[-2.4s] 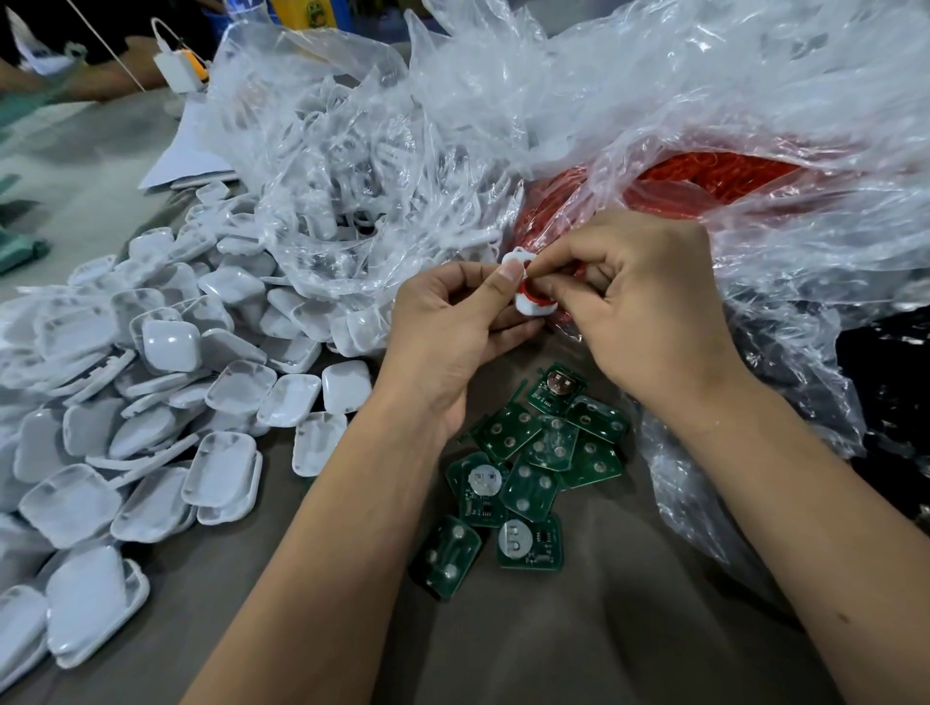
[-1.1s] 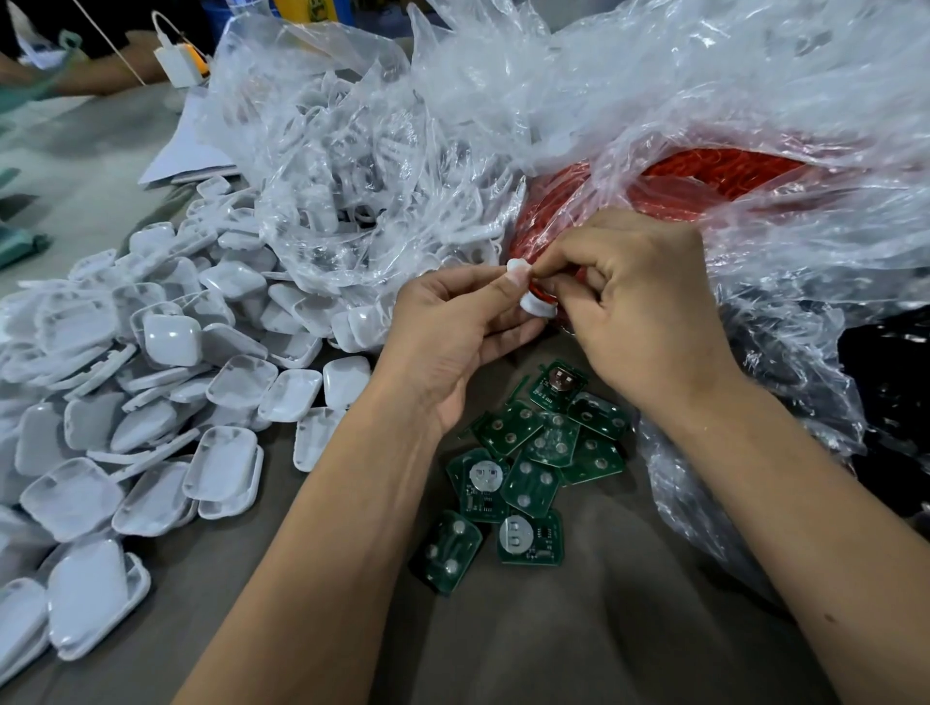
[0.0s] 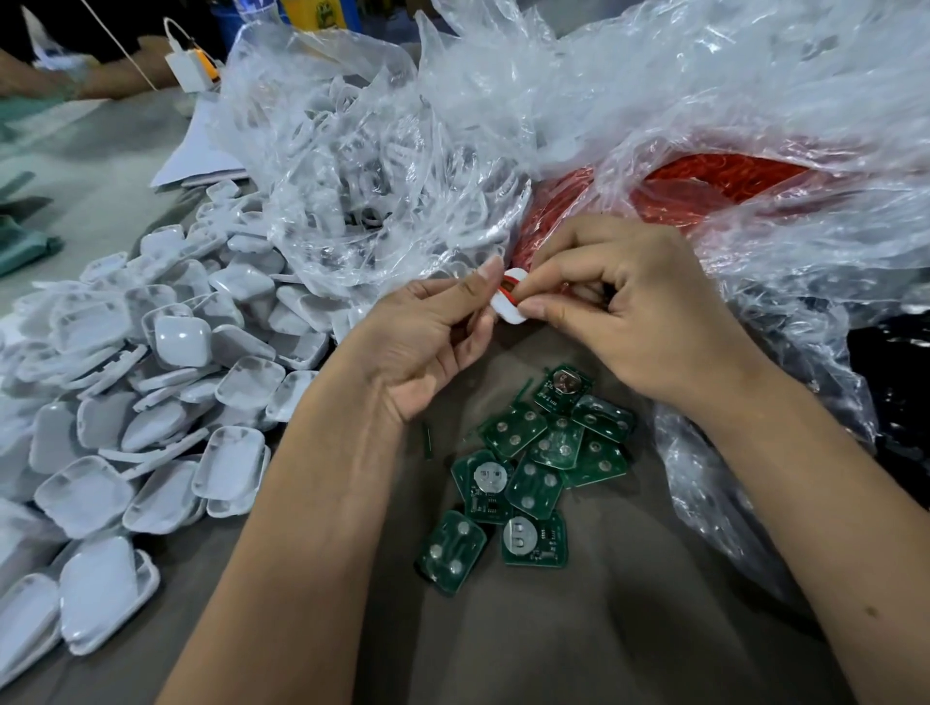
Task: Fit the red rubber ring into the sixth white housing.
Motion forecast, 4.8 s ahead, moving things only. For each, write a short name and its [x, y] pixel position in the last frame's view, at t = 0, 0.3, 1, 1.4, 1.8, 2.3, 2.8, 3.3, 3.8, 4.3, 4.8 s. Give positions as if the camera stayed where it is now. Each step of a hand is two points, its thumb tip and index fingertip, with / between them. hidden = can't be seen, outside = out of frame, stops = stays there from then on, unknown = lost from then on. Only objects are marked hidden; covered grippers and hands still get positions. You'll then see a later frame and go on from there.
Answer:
white plastic housing: [511, 295] [508, 301] [523, 289] [528, 291] [522, 291] [528, 275] [531, 298] [523, 298] [557, 289] [522, 258] [476, 265]
red rubber ring: [510, 288] [508, 293] [522, 276] [527, 275] [521, 272] [513, 269] hidden hidden hidden hidden [479, 281]
left hand: [500, 271]/[508, 289] [503, 258]/[508, 294] [520, 297]/[521, 282] [525, 298]/[521, 286] [512, 292]/[512, 294] [505, 294]/[510, 277] [535, 313]/[527, 295] [514, 280]/[507, 288] [532, 302]/[548, 271] [516, 273]/[516, 254] [480, 266]/[464, 268]
right hand: [523, 306]/[518, 291] [522, 305]/[511, 294] [537, 284]/[527, 272] [540, 283]/[530, 271] [536, 288]/[517, 289] [550, 241]/[532, 246] [535, 280]/[532, 287] [527, 269]/[520, 287] [557, 248]/[566, 261] [551, 229]/[561, 233] [548, 304]/[534, 276]

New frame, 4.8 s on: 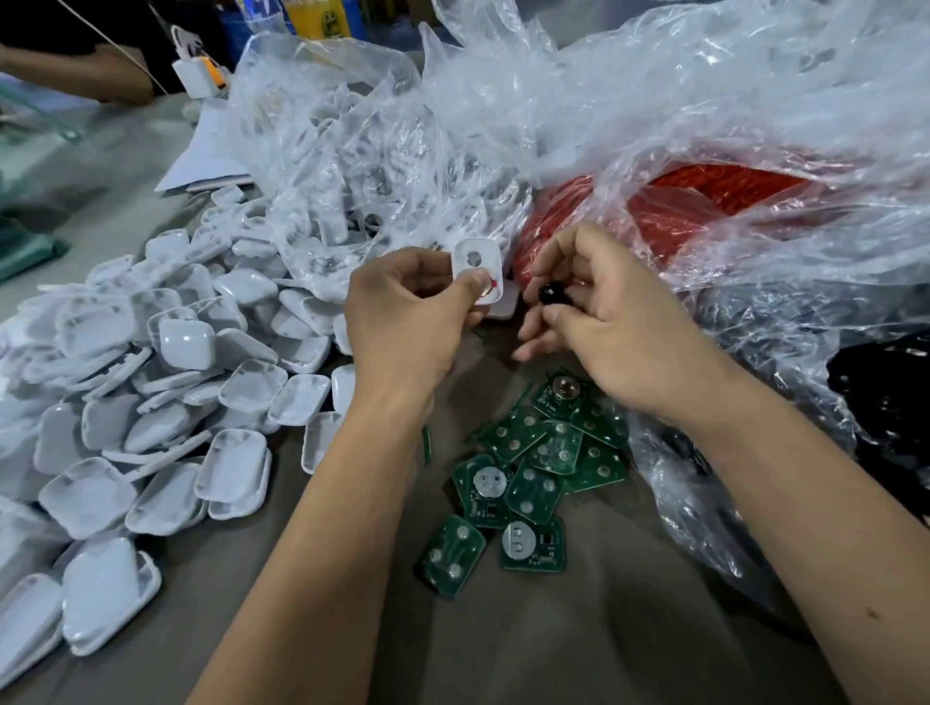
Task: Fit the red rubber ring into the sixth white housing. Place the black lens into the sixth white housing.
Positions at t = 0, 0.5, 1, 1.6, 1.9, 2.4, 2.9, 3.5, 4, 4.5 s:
white plastic housing: [478, 270] [452, 273] [477, 281] [498, 281] [511, 290] [523, 285] [525, 284] [541, 271] [548, 267] [467, 241]
red rubber ring: [481, 286] [467, 284] [483, 296] [500, 297] [510, 306] hidden hidden hidden [528, 280] [460, 243]
black oval lens: [554, 294] [528, 296] [545, 274] [536, 269] [510, 299] [518, 302] [519, 301] [533, 289] [516, 296] [501, 302]
left hand: [483, 272]/[466, 274] [457, 237]/[450, 308] [471, 247]/[492, 288] [481, 257]/[510, 268] [492, 263]/[528, 287] [495, 259]/[536, 284] [492, 259]/[536, 277] [514, 261]/[551, 265] [562, 294]/[545, 249] [495, 242]/[446, 197]
right hand: [549, 310]/[536, 282] [525, 321]/[518, 278] [534, 288]/[532, 268] [542, 278]/[528, 256] [525, 297]/[525, 287] [519, 290]/[531, 288] [521, 289]/[562, 268] [539, 274]/[568, 281] [550, 267]/[543, 288] [559, 259]/[539, 272]

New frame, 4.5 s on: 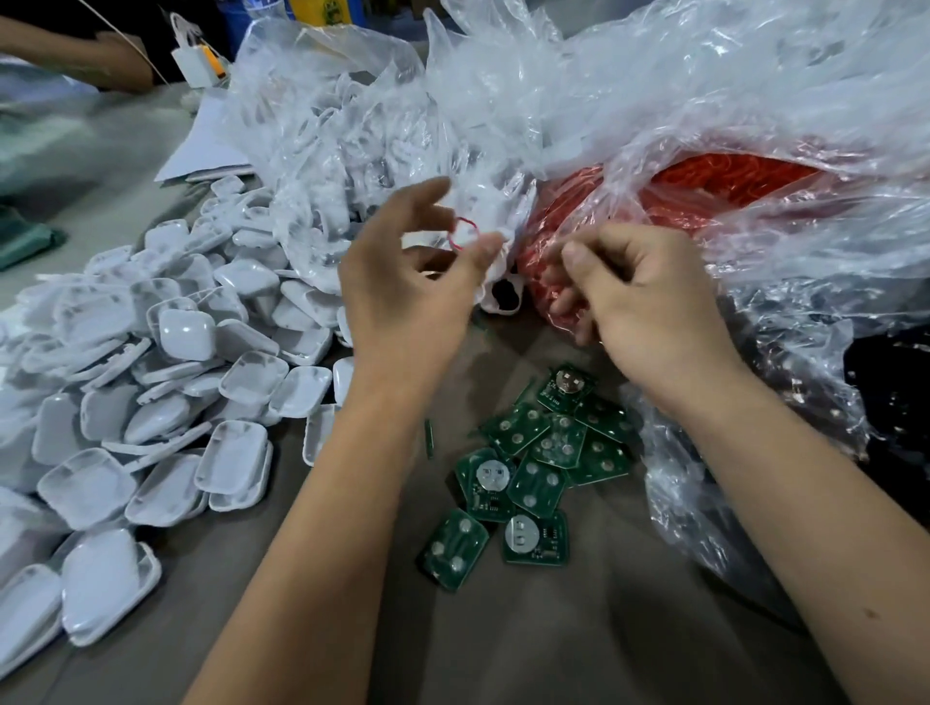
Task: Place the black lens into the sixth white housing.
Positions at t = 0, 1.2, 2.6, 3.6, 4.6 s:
white plastic housing: [471, 233] [480, 211] [545, 237] [533, 233] [528, 239]
red rubber ring: [464, 234] [474, 223] [538, 259] hidden hidden
black oval lens: [504, 295] [532, 259] [537, 258] hidden hidden
left hand: [500, 234]/[450, 187] [502, 231]/[469, 223] [511, 255]/[523, 249] [539, 253]/[520, 234] [532, 252]/[539, 235]
right hand: [564, 252]/[543, 265] [543, 261]/[537, 255] [547, 254]/[537, 254] [545, 251]/[555, 238] [569, 219]/[546, 216]

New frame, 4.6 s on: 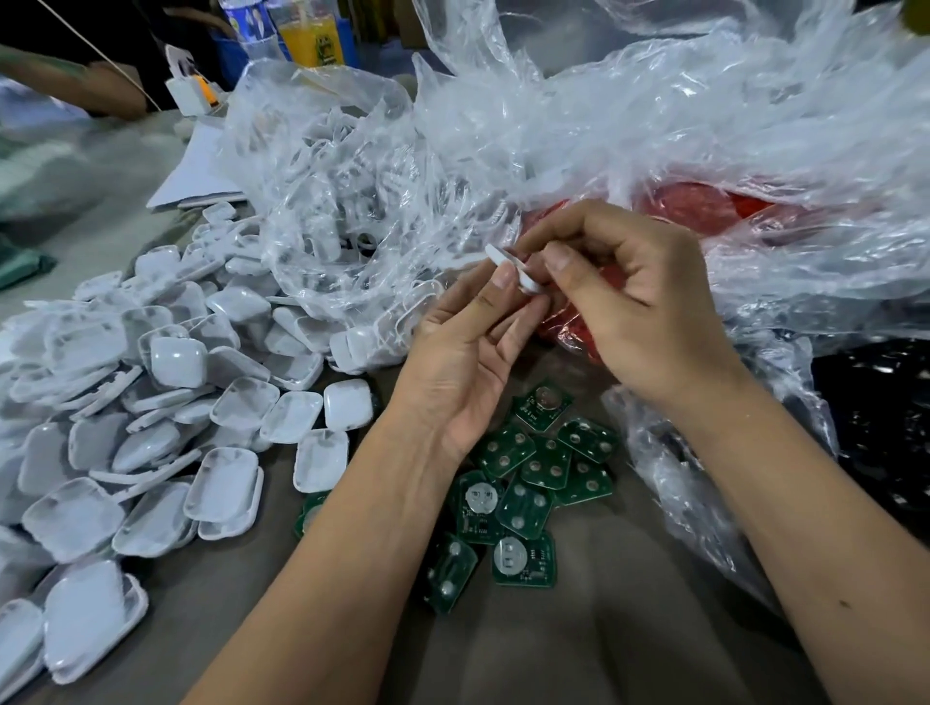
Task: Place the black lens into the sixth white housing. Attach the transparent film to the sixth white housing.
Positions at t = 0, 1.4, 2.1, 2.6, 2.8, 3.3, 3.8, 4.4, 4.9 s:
white plastic housing: [513, 269] [540, 266] [518, 261] [526, 295] [528, 296] [539, 306] [544, 306] [549, 306] [556, 310]
red rubber ring: hidden [542, 272] [529, 291] [519, 305] [520, 308] [535, 317] [542, 319] [546, 320] [551, 329]
black oval lens: hidden [545, 275] [521, 267] [519, 304] [520, 308] [535, 316] [542, 318] [546, 319] [551, 326]
small white round button: hidden hidden [575, 180] [564, 265] [559, 271] [551, 286] [548, 291] [549, 292] [556, 296]
left hand: [517, 280]/[524, 265] [526, 265]/[553, 254] [510, 262]/[531, 253] [502, 284]/[544, 287] [506, 289]/[545, 285] [525, 304]/[564, 293] [534, 312]/[569, 290] [536, 314]/[566, 288] [541, 321]/[578, 287]
right hand: [551, 250]/[529, 247] [776, 119]/[782, 105] [577, 190]/[561, 180] [563, 282]/[571, 259] [559, 284]/[567, 269] [551, 280]/[556, 269] [554, 279]/[555, 272] [547, 290]/[559, 284] [557, 300]/[576, 275]

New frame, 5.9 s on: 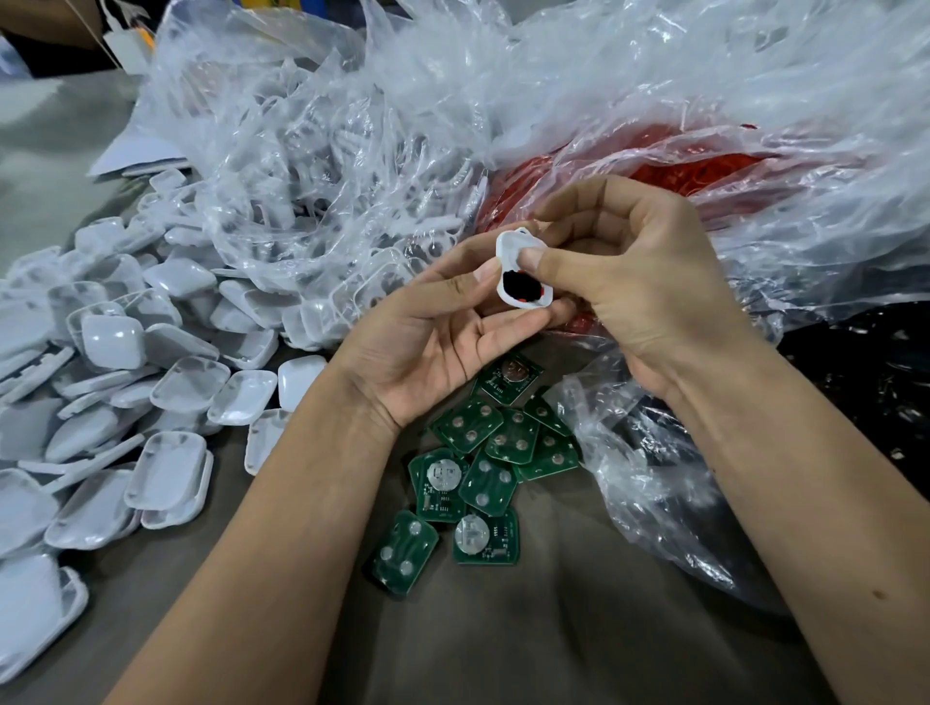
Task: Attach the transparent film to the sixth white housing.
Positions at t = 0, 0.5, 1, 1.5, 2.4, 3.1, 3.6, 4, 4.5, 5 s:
white plastic housing: [523, 269] [508, 252] [496, 242] [480, 224] [482, 229] [479, 228] [481, 233] [492, 242] stops
black oval lens: [522, 286] [508, 265] [500, 254] [485, 237] [486, 242] [483, 242] [484, 246] [495, 257] stops
small white round button: [522, 254] [503, 239] [491, 232] [476, 214] [479, 218] [474, 218] [477, 223] [488, 232] stops
translucent film: hidden hidden hidden hidden [549, 68] [550, 106] [534, 179] [526, 211] [584, 202] [535, 201]
left hand: [506, 280]/[540, 245] [492, 258]/[515, 230] [482, 249]/[496, 219] [470, 235]/[488, 205] [474, 245]/[487, 207] [472, 245]/[486, 200] [472, 249]/[489, 207] [482, 259]/[501, 216] [483, 260]/[497, 217] [490, 268]/[508, 212]
right hand: [522, 262]/[542, 232] [531, 214]/[519, 233] [520, 215]/[515, 240] [526, 111]/[504, 113] [573, 52]/[548, 66] [539, 133]/[545, 94] [550, 187]/[530, 180] [542, 214]/[549, 205] [581, 197]/[630, 211] [547, 199]/[560, 160]

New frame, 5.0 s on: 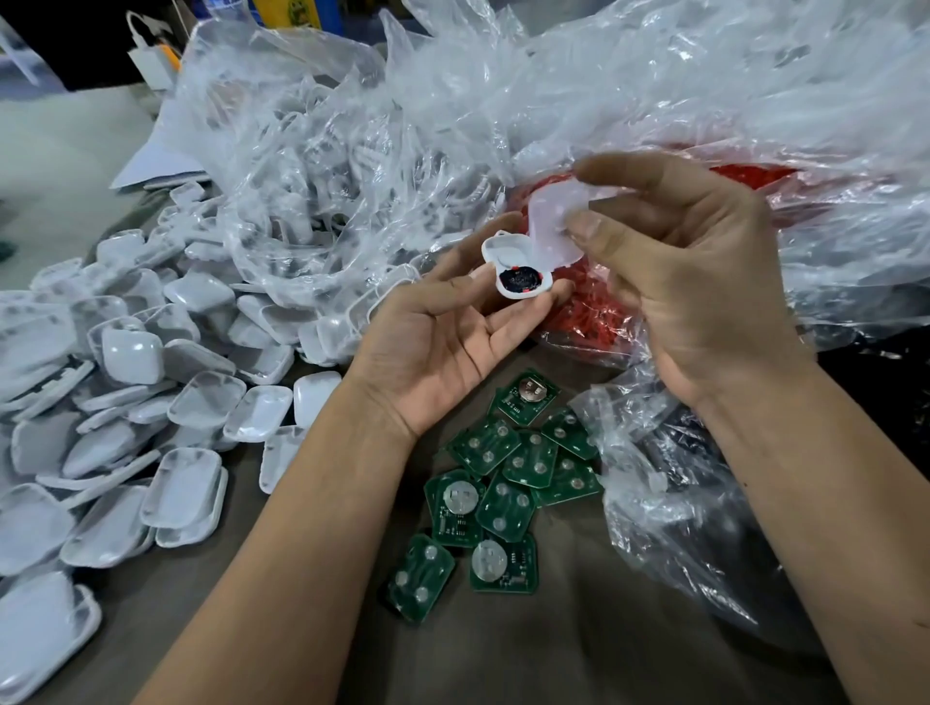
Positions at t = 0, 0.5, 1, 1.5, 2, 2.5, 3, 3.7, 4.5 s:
white plastic housing: [516, 265] [523, 267] [527, 269] [529, 267] [511, 254] [504, 250] [502, 247] [507, 253] [509, 251]
translucent film: [557, 222] [542, 246] [527, 269] [529, 267] [512, 255] [505, 252] [502, 249] [507, 254] [509, 253]
left hand: [509, 289]/[527, 232] [512, 291]/[536, 231] [511, 290]/[540, 231] [510, 291]/[543, 230] [503, 279]/[519, 218] [500, 277]/[510, 212] [497, 270]/[510, 210] [500, 279]/[520, 212] [506, 282]/[524, 208]
right hand: [569, 221]/[582, 181] [556, 228]/[576, 213] [530, 255]/[547, 252] [544, 244]/[553, 250] [552, 236]/[549, 224] [538, 248]/[532, 234] [540, 254]/[524, 247] [574, 235]/[551, 239] [524, 268]/[527, 261]

